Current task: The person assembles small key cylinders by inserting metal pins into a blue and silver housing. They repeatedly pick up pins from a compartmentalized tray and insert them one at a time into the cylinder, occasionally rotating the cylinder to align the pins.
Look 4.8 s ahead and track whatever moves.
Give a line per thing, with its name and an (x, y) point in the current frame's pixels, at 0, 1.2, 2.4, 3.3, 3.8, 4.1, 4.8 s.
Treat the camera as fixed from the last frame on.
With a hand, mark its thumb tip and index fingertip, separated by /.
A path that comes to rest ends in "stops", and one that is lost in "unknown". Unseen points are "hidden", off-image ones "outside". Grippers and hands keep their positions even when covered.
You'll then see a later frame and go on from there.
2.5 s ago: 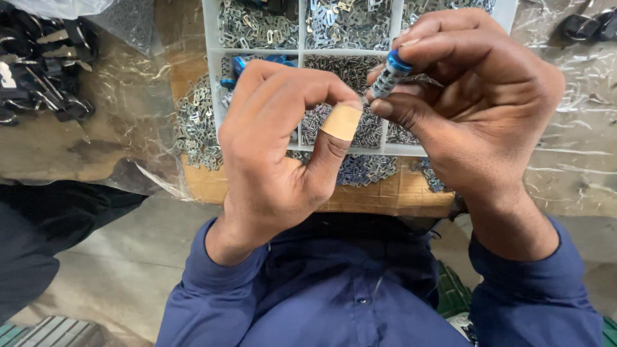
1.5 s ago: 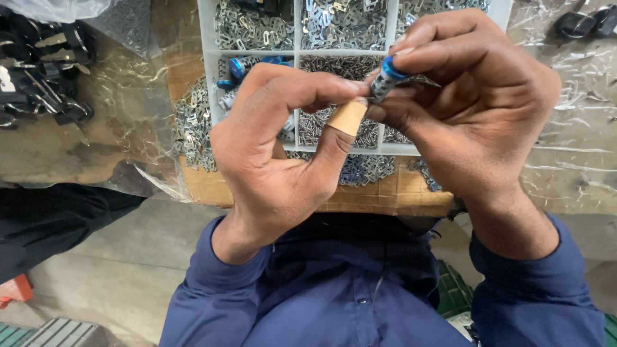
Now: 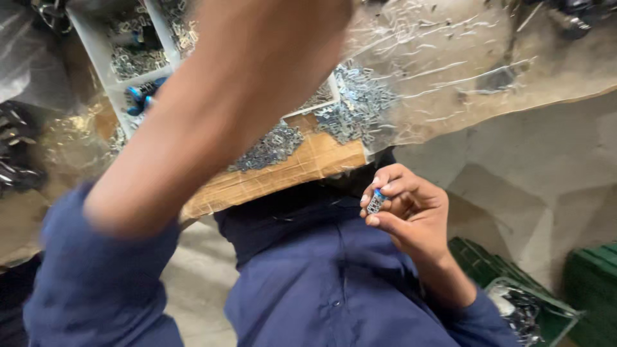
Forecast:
blue and silver key cylinder: (376, 200) (426, 120) (340, 219) (314, 229) (305, 224) (303, 222) (300, 230)
right hand: (371, 219)/(386, 194) (412, 144)/(440, 109) (336, 236)/(339, 208) (317, 246)/(310, 223) (307, 239)/(299, 209) (308, 238)/(300, 213) (303, 241)/(296, 219)

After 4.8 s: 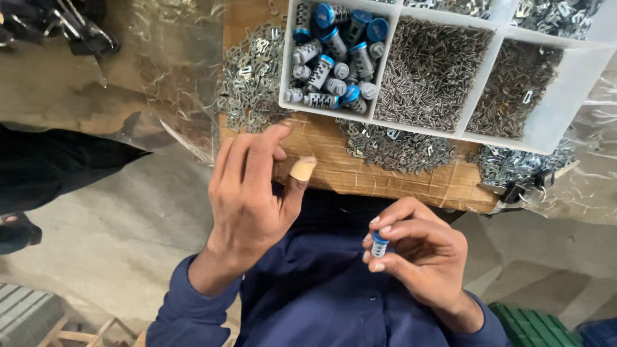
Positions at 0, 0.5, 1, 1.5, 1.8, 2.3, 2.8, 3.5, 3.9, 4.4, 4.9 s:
blue and silver key cylinder: (379, 245) (379, 240) (379, 239) (373, 243) (393, 240) (414, 235) (409, 231) (406, 237) (422, 251) (439, 245) (456, 245)
left hand: (323, 154)/(293, 118) (320, 165)/(308, 127) (312, 186)/(304, 140) (272, 152)/(279, 148) (253, 148)/(263, 140) (281, 145)/(290, 133) (282, 173)/(281, 147) (395, 242)/(411, 231) (424, 245)/(438, 217) (402, 198)/(421, 186) (434, 208)/(463, 174)
right hand: (374, 256)/(381, 233) (375, 255)/(383, 231) (374, 255)/(382, 233) (372, 258)/(379, 238) (386, 252)/(398, 231) (403, 245)/(424, 222) (399, 244)/(419, 220) (396, 253)/(415, 223) (415, 273)/(430, 247) (427, 260)/(450, 235) (441, 258)/(465, 235)

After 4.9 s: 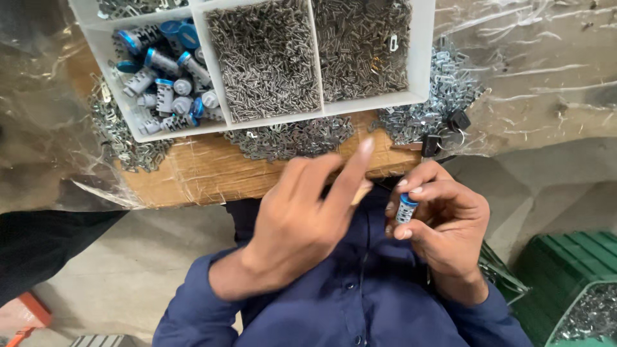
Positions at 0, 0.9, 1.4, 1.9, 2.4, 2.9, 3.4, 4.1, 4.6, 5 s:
blue and silver key cylinder: (406, 208) (379, 213) (332, 239) (360, 223) (352, 221) (364, 247) (392, 218) (398, 217) (415, 226) (374, 215)
left hand: (360, 181)/(366, 139) (355, 227)/(356, 219) (312, 247)/(317, 237) (289, 192)/(291, 181) (339, 233)/(344, 225) (356, 246)/(362, 216) (332, 192)/(340, 179) (373, 210)/(376, 181) (355, 189)/(362, 164) (351, 236)/(365, 224)
right hand: (395, 226)/(411, 196) (376, 232)/(385, 198) (335, 254)/(331, 225) (356, 243)/(362, 206) (350, 243)/(354, 207) (366, 273)/(368, 239) (383, 239)/(395, 205) (391, 242)/(400, 204) (407, 246)/(419, 208) (370, 240)/(379, 204)

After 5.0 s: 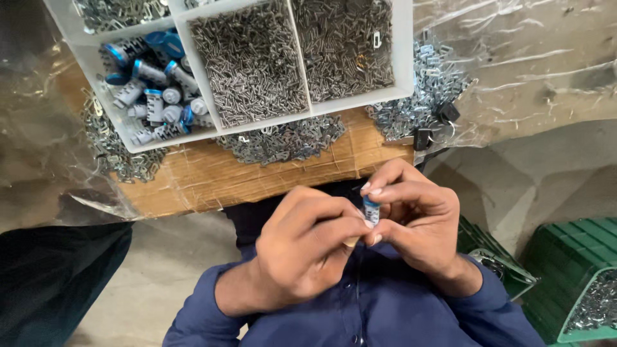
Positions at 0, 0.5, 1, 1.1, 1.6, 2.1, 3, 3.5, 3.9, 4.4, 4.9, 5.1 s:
blue and silver key cylinder: (371, 211) (393, 235) (428, 191) (356, 201) (346, 259) hidden hidden hidden hidden hidden hidden hidden
blue and silver key cylinder: hidden hidden hidden hidden hidden hidden (266, 22) outside outside outside outside (293, 13)
black-headed keys on a ring: (435, 126) (435, 126) (264, 187) (288, 216) (329, 283) hidden hidden hidden hidden hidden hidden hidden
left hand: (349, 232)/(360, 220) (381, 239)/(389, 209) (335, 189)/(316, 174) (315, 220)/(301, 211) (316, 281)/(319, 271) unknown
right hand: (369, 236)/(375, 200) (407, 255)/(404, 217) (438, 204)/(429, 184) (369, 205)/(361, 189) (347, 264)/(344, 255) (318, 167)/(309, 132) (287, 22)/(270, 7) outside outside (289, 16)/outside (287, 31)/outside (291, 45)/outside

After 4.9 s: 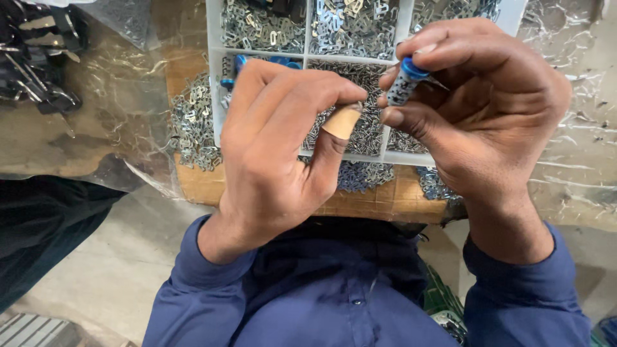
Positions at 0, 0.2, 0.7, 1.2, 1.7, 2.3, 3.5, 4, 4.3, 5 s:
blue and silver key cylinder: (406, 81) (400, 90) (401, 97) (402, 91) (396, 94) (381, 106) (395, 89) (388, 98) (402, 76) (403, 78)
left hand: (348, 112)/(349, 99) (368, 114)/(356, 99) (385, 108)/(369, 99) (371, 114)/(359, 100) (368, 117)/(362, 105) (354, 129)/(344, 115) (356, 111)/(356, 97) (363, 123)/(356, 113) (356, 113)/(351, 93) (357, 107)/(366, 87)
right hand: (388, 99)/(417, 61) (388, 110)/(416, 71) (386, 117)/(418, 95) (391, 103)/(419, 74) (386, 111)/(411, 90) (375, 117)/(390, 96) (391, 104)/(413, 77) (381, 112)/(402, 93) (389, 103)/(408, 57) (387, 99)/(417, 59)

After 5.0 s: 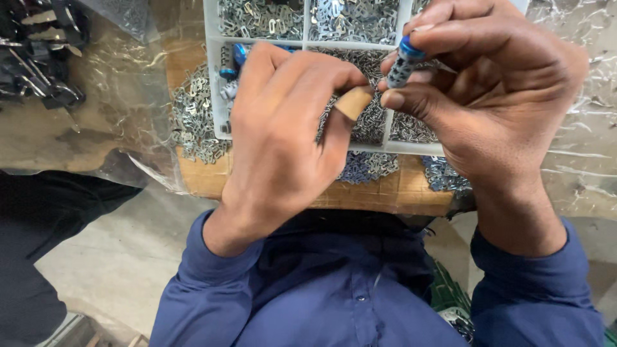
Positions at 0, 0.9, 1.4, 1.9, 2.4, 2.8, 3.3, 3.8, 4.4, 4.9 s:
blue and silver key cylinder: (405, 63) (403, 60) (405, 64) (393, 78) (389, 76) (401, 76) (402, 88) (398, 95) (415, 53) (403, 71)
left hand: (357, 94)/(366, 72) (344, 110)/(349, 95) (365, 94)/(352, 83) (368, 99)/(337, 83) (367, 97)/(334, 87) (371, 90)/(345, 87) (370, 99)/(342, 103) (369, 108)/(341, 104) (347, 115)/(364, 81) (364, 101)/(341, 91)
right hand: (388, 85)/(419, 41) (399, 86)/(426, 45) (395, 88)/(425, 52) (389, 98)/(417, 71) (389, 103)/(410, 70) (389, 94)/(427, 67) (386, 102)/(425, 86) (387, 105)/(423, 88) (408, 79)/(439, 50) (391, 88)/(424, 54)

